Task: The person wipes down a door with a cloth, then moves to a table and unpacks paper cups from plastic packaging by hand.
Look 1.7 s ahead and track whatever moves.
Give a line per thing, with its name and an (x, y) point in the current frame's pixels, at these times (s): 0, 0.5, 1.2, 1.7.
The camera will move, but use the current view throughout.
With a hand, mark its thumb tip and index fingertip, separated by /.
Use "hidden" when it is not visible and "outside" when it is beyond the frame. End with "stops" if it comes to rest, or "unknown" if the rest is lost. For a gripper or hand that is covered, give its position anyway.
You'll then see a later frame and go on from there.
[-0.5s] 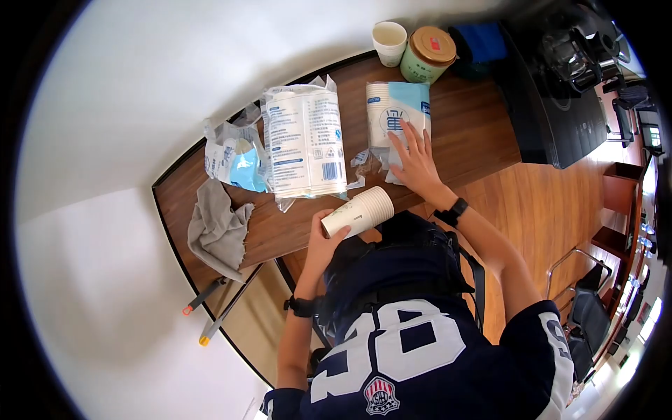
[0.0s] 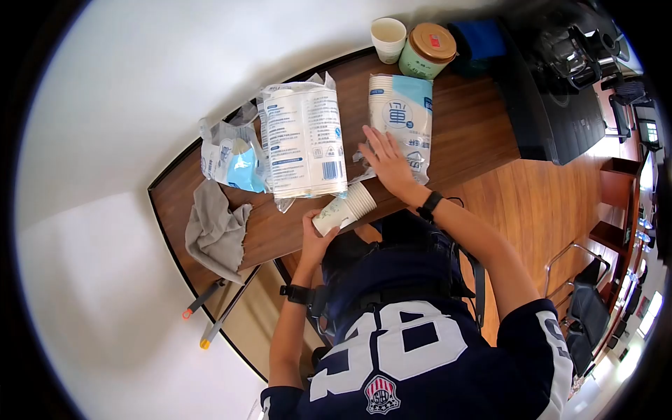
stack of white paper cups: (344, 209) (353, 213) stops
small blue and white plastic pack of paper cups: (401, 126) (409, 128) (428, 124) (432, 159)
left hand: (338, 228)/(320, 210) (341, 233)/(331, 204) (358, 216)/(360, 184) (385, 163)/(407, 106)
right hand: (376, 160)/(365, 145) (397, 181)/(394, 171) (429, 141)/(430, 138) (451, 144)/(447, 138)

